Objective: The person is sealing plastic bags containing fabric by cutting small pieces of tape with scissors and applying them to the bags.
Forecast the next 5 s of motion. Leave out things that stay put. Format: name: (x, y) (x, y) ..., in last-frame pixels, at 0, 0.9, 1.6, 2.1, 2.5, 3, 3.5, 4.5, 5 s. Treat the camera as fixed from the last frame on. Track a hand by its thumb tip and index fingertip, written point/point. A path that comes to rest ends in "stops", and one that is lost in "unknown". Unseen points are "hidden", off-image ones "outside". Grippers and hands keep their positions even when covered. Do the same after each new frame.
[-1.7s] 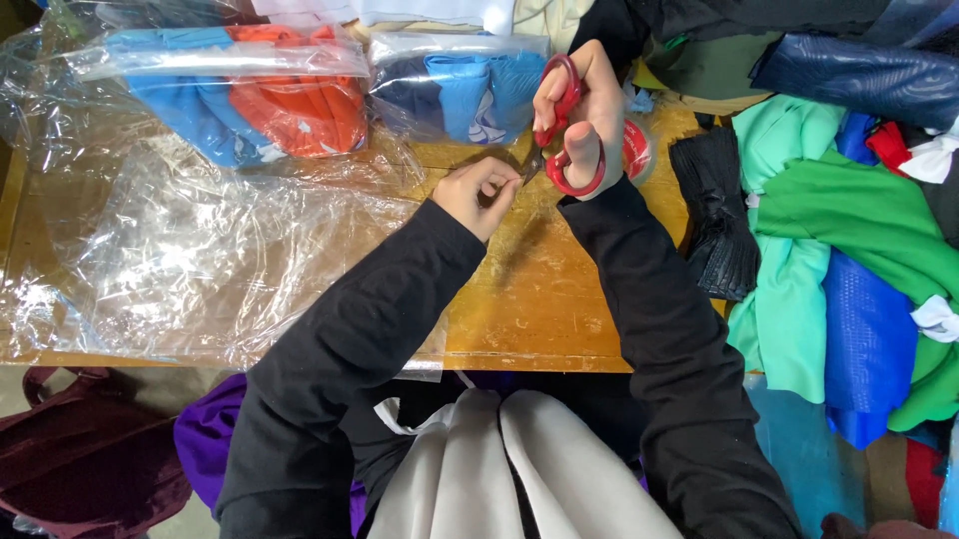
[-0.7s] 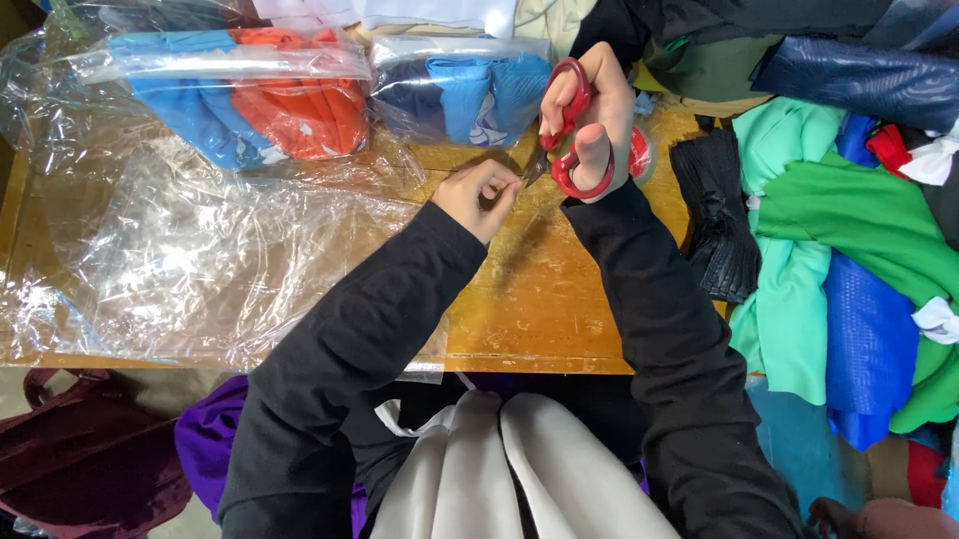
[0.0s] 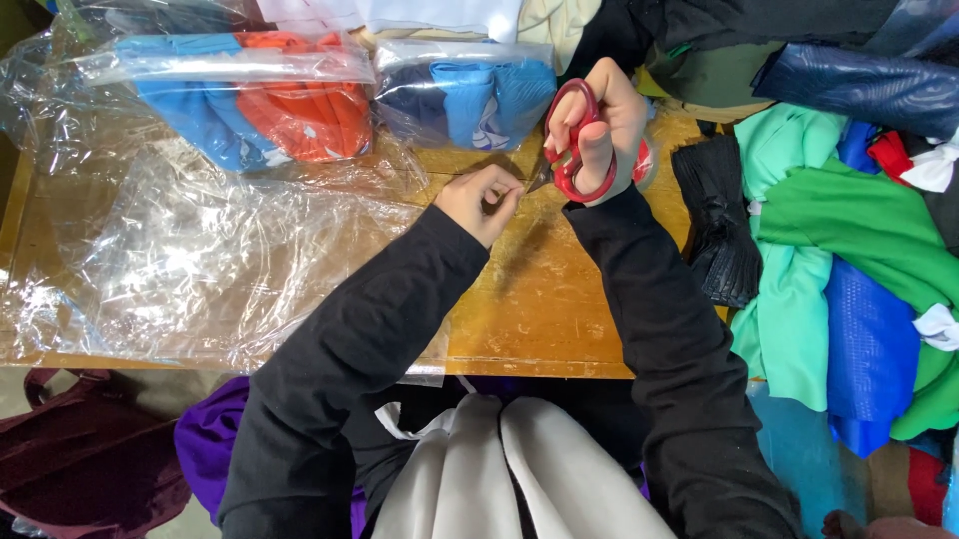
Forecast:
red-handled scissors: (565, 148) (567, 129) (569, 139) (567, 141) (558, 144) (558, 144) (551, 146) (558, 292) (565, 291)
left hand: (515, 191)/(515, 192) (515, 185)/(514, 186) (515, 188)/(514, 184) (511, 189)/(512, 180) (511, 189)/(513, 181) (511, 188)/(512, 182) (511, 188)/(512, 181) (522, 181)/(525, 169) (560, 170)/(575, 139)
right hand: (592, 130)/(576, 121) (605, 132)/(566, 76) (591, 128)/(572, 97) (588, 124)/(574, 99) (574, 124)/(565, 104) (574, 121)/(560, 108) (562, 136)/(551, 117) (532, 324)/(537, 272) (629, 182)/(627, 177)

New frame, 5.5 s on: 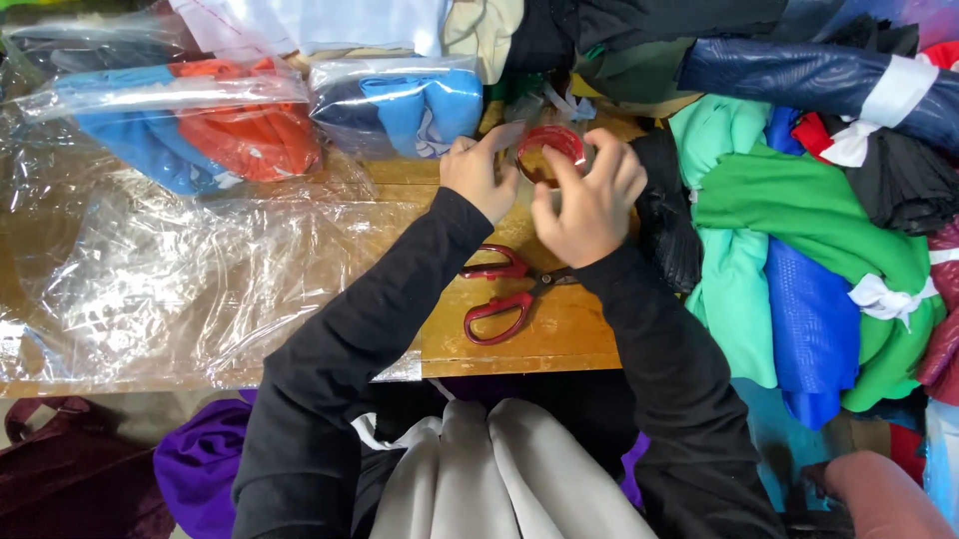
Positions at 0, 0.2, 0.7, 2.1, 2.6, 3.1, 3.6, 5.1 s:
left hand: (504, 169)/(521, 127) (507, 166)/(524, 126) (505, 162)/(525, 126) (509, 163)/(507, 87) (517, 206)/(497, 135) (487, 190)/(489, 151) (484, 186)/(488, 179) (487, 179)/(487, 181)
right hand: (545, 192)/(549, 158) (515, 188)/(538, 155) (516, 172)/(526, 154) (519, 179)/(525, 153) (519, 181)/(540, 151) (520, 180)/(540, 150) (521, 182)/(539, 151) (518, 183)/(547, 138)

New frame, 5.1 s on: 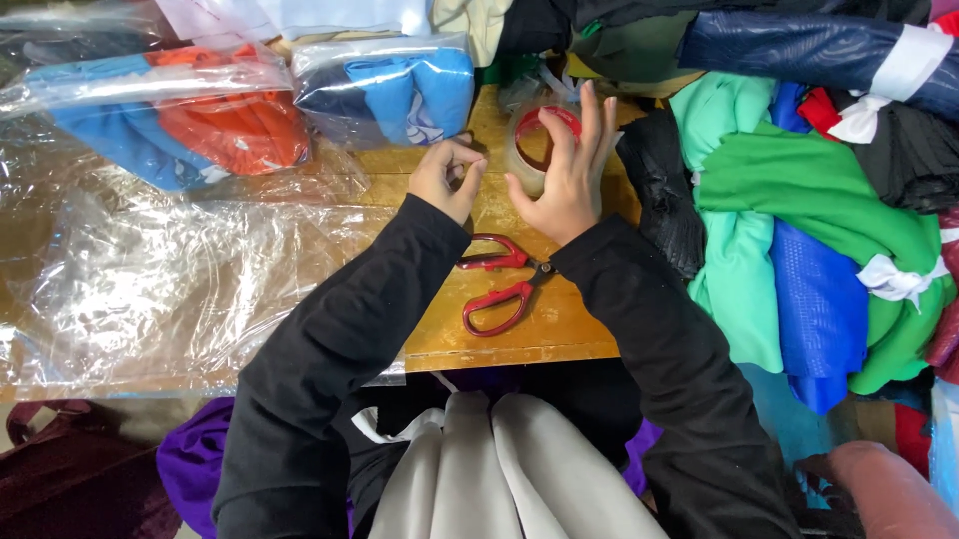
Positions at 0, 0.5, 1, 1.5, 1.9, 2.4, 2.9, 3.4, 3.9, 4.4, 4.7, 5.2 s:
red-handled scissors: (506, 280) (506, 280) (506, 280) (492, 285) (491, 291) (555, 213) (537, 119) (516, 116) (500, 123) (489, 125) stops
clear tape roll with red core: (545, 142) (549, 145) (562, 140) stops
left hand: (479, 162)/(478, 164) (483, 169)/(485, 172) (486, 187)/(484, 192) (478, 179)/(474, 171) (476, 178)/(474, 170) (476, 177)/(472, 170) (473, 176)/(473, 179) stops
right hand: (510, 166)/(539, 118) (515, 172)/(580, 118) (526, 163)/(594, 120) (475, 297)/(476, 261) (489, 306)/(479, 276) (509, 258)/(529, 201) (548, 104)/(547, 76) (523, 110)/(515, 73) (500, 110)/(496, 87) (487, 113)/(482, 89) (481, 103)/(484, 89) (492, 109)/(488, 85)

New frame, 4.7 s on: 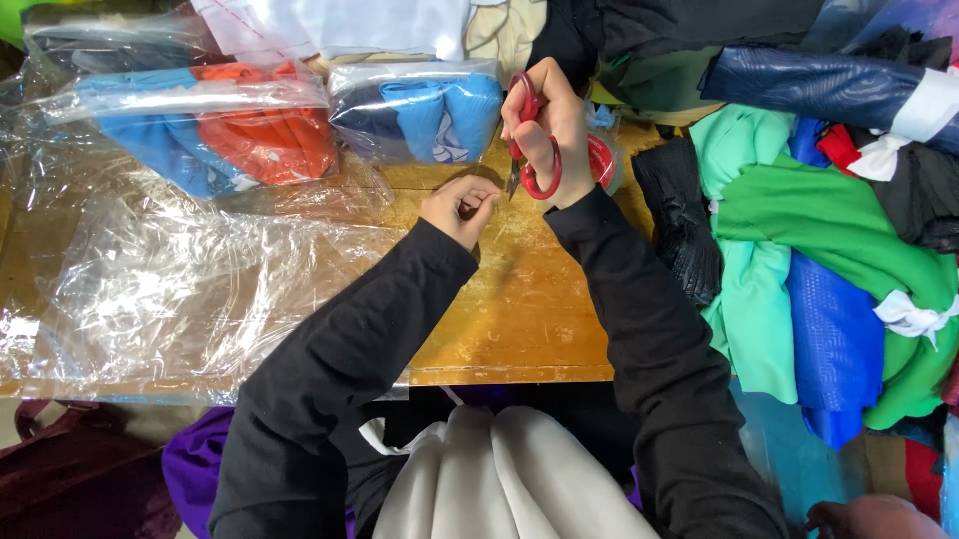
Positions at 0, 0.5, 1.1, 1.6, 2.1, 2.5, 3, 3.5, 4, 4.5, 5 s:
right hand: (522, 126)/(520, 112) (534, 133)/(525, 108) (529, 132)/(518, 111) (530, 129)/(521, 109) (533, 130)/(522, 106) (529, 129)/(521, 114) (530, 141)/(519, 112) (532, 133)/(522, 114) (537, 136)/(526, 107) (549, 133)/(533, 107) (546, 128)/(531, 105)

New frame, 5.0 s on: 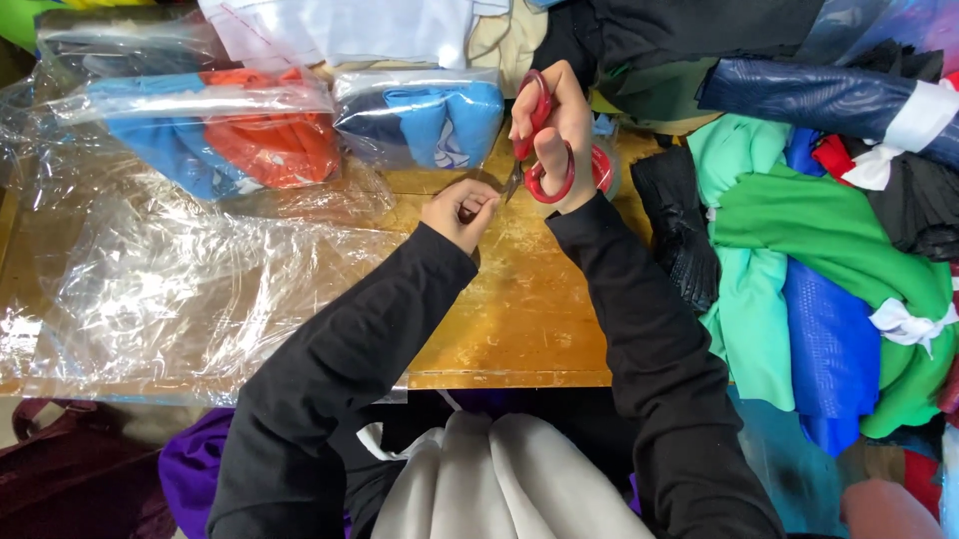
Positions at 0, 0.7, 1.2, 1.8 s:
red-handled scissors: (533, 147) (533, 152) (530, 146) (554, 133)
right hand: (543, 135)/(530, 113) (539, 133)/(530, 126) (536, 134)/(518, 118) (583, 129)/(556, 85)

